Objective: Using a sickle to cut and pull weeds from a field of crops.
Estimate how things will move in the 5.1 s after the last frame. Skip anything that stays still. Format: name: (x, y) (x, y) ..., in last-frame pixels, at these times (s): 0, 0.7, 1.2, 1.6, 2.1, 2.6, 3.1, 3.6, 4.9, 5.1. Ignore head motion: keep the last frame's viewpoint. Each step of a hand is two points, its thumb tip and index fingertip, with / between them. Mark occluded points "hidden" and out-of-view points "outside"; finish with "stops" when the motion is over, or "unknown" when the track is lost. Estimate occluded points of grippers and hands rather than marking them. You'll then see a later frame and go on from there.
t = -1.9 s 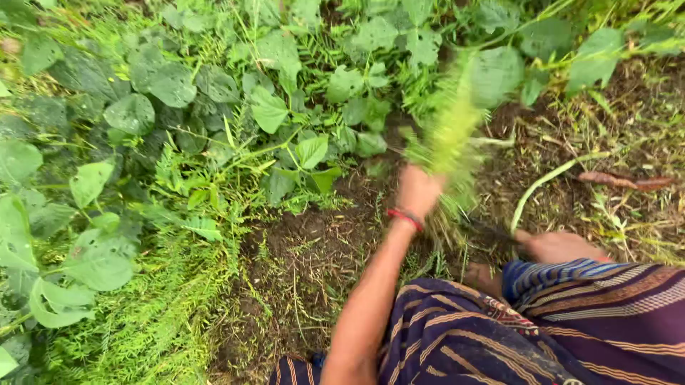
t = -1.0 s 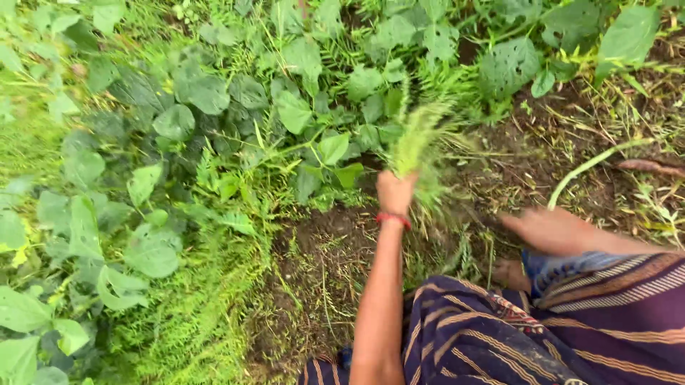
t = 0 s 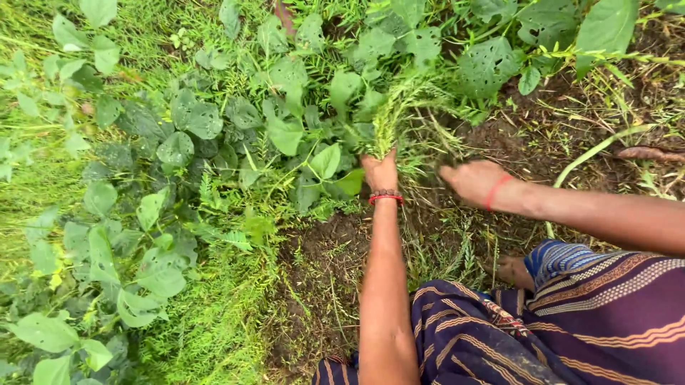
dark metal sickle: hidden (559, 180) (571, 123) hidden hidden hidden (554, 108) hidden (541, 158) (610, 160)
bunch of green weeds: (398, 130) (493, 169) (523, 130) (503, 105) (463, 128) (464, 92) (576, 172) (477, 97) (370, 158) (474, 157)
left hand: (395, 149)/(383, 150) (497, 199)/(493, 192) (520, 156)/(459, 113) (506, 112)/(486, 111) (465, 144)/(449, 149) (462, 107)/(445, 107) (566, 194)/(551, 170) (482, 106)/(424, 92) (383, 164)/(377, 161) (483, 181)/(473, 164)
right hand: (461, 182)/(449, 173) (606, 204)/(587, 182) (606, 147)/(594, 133) (553, 148)/(550, 133) (570, 169)/(559, 150) (527, 153)/(513, 136) (635, 190)/(641, 183) (547, 126)/(539, 111) (597, 218)/(589, 188) (634, 212)/(643, 192)

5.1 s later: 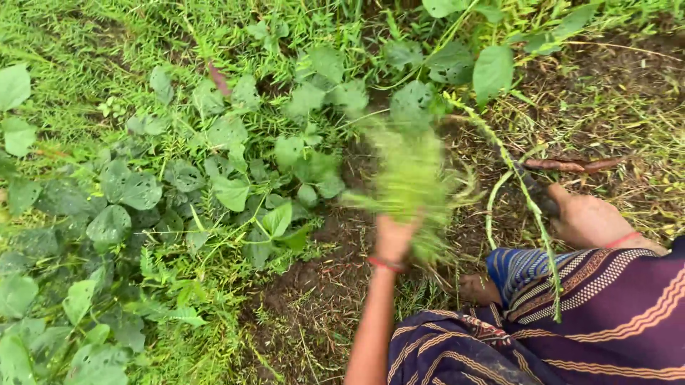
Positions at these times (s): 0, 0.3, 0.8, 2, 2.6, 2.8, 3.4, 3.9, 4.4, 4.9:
dark metal sickle: (519, 174) (503, 160) hidden hidden (471, 173) (430, 184) hidden hidden hidden hidden
bunch of green weeds: (409, 187) (463, 159) (462, 110) (457, 142) (371, 218) (330, 231) (359, 180) (340, 159) (420, 234) (349, 211)
left hand: (420, 209)/(410, 193) (451, 183)/(436, 161) (459, 125)/(438, 118) (455, 158)/(443, 155) (376, 239)/(363, 223) (347, 248)/(325, 237) (365, 194)/(351, 188) (348, 175)/(340, 175) (422, 255)/(405, 234) (353, 220)/(339, 226)
right hand: (547, 217)/(550, 198) (529, 178)/(520, 148) (489, 152)/(483, 139) (513, 174)/(496, 152) (521, 201)/(510, 185) (498, 209)/(481, 192) (423, 185)/(407, 175) (431, 203)/(415, 196) (451, 216)/(436, 208) (437, 235)/(417, 226)

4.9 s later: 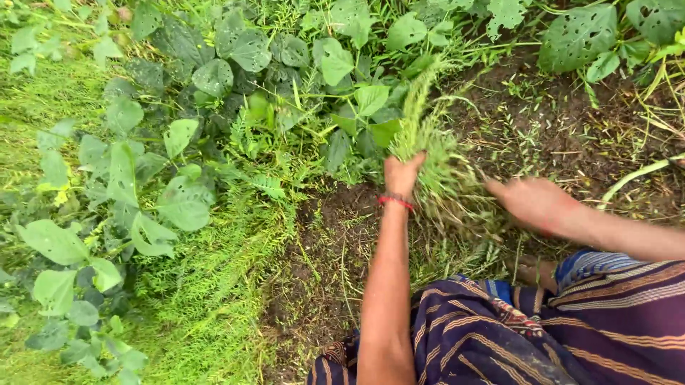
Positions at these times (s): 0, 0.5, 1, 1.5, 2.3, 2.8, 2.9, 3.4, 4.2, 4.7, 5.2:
dark metal sickle: hidden (448, 173) (461, 203) (457, 201) (409, 33) (494, 160) (495, 148) (482, 146) (463, 142) (449, 149) (435, 157)
bunch of green weeds: (426, 148) (415, 179) (403, 170) (403, 173) (352, 204) (393, 192) (446, 192) (399, 135) (484, 210) (493, 238) (453, 205)
left hand: (428, 158)/(408, 161) (415, 204)/(406, 207) (408, 178)/(399, 188) (415, 186)/(411, 187) (371, 222)/(363, 214) (405, 206)/(396, 194) (441, 210)/(430, 195) (398, 135)/(385, 143) (480, 241)/(466, 213) (483, 263)/(468, 251) (452, 234)/(445, 224)
right hand: (514, 201)/(494, 185) (491, 185)/(470, 173) (507, 219)/(486, 208) (509, 224)/(480, 205) (471, 76)/(461, 63) (560, 189)/(545, 174) (549, 178)/(531, 161) (449, 141)/(440, 131) (532, 189)/(526, 178) (487, 208)/(471, 197) (497, 180)/(494, 176)

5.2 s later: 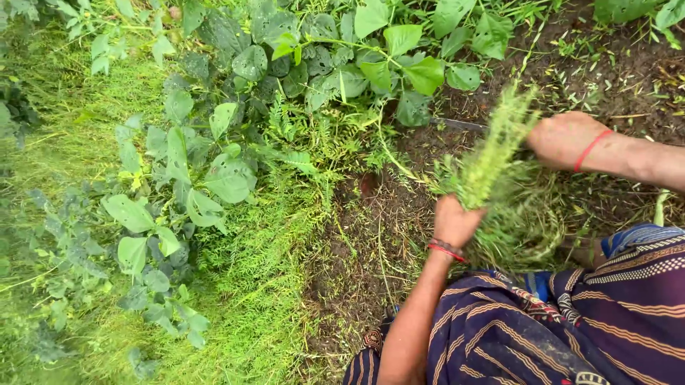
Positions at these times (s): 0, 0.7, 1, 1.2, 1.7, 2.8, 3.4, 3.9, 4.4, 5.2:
dark metal sickle: (469, 127) (473, 154) (475, 167) (477, 175) hidden hidden hidden hidden hidden (528, 155)
bunch of green weeds: (487, 176) (393, 142) (384, 138) (422, 166) (416, 146) (375, 116) (561, 161) (421, 136) (367, 108) (474, 174)
left hand: (486, 207)/(479, 197) (399, 149)/(367, 149) (392, 150)/(383, 156) (428, 172)/(418, 174) (428, 153)/(420, 149) (382, 120)/(372, 131) (545, 195)/(532, 135) (425, 146)/(413, 143) (370, 109)/(344, 115) (451, 189)/(441, 167)
right hand: (538, 148)/(535, 144) (453, 156)/(449, 151) (451, 161)/(446, 155) (529, 180)/(502, 169) (492, 131)/(475, 118) (457, 145)/(445, 137) (588, 167)/(587, 161) (484, 132)/(467, 115) (429, 98)/(417, 93) (583, 164)/(547, 150)

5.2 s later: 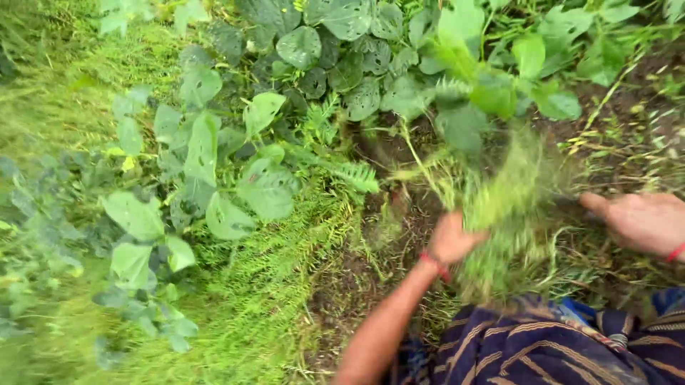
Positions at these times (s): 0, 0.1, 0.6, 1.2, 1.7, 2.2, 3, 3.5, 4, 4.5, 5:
dark metal sickle: (559, 201) (542, 186) (474, 182) hidden hidden (457, 180) hidden hidden (515, 207) (413, 220) hidden
bunch of green weeds: (503, 214) (488, 244) (308, 236) (376, 172) (402, 133) (483, 280) (365, 183) (373, 169) (422, 238) (355, 217) (329, 197)
left hand: (477, 226)/(467, 201) (465, 256)/(456, 216) (317, 250)/(303, 241) (379, 190)/(367, 181) (399, 140)/(377, 133) (459, 299)/(454, 257) (370, 203)/(330, 177) (375, 191)/(362, 176) (415, 255)/(407, 248) (351, 235)/(344, 227) (328, 220)/(322, 205)
right hand: (617, 221)/(580, 200) (637, 219)/(596, 195) (559, 208)/(528, 183) (423, 175)/(420, 169) (435, 213)/(421, 192) (530, 239)/(531, 230) (403, 193)/(385, 170) (412, 229)/(410, 211) (534, 228)/(527, 218) (453, 263)/(449, 247) (363, 206)/(354, 193)

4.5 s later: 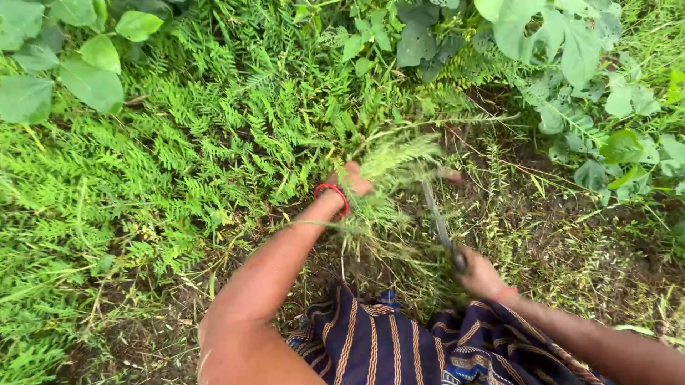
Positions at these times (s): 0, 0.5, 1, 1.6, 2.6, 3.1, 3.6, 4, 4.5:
dark metal sickle: (437, 214) hidden hidden (403, 177) (400, 205) (399, 220) (420, 214) (437, 209) hidden
bunch of green weeds: (383, 176) (392, 141) (400, 141) (471, 233) (364, 154) (367, 163) (416, 227) (428, 183) (421, 122)
left hand: (369, 189)/(357, 177) (373, 158)/(366, 142) (388, 153)/(374, 139) (438, 247)/(437, 205) (349, 163)/(339, 148) (350, 178)/(339, 165) (399, 237)/(402, 218) (410, 183)/(404, 176) (398, 129)/(391, 113)
right hand: (450, 266)/(451, 253) (410, 173)/(406, 157) (411, 196)/(413, 192) (433, 240)/(434, 234) (386, 199)/(383, 191) (410, 234)/(400, 215) (446, 271)/(438, 245) (432, 223)/(434, 203) (427, 189)/(426, 162)

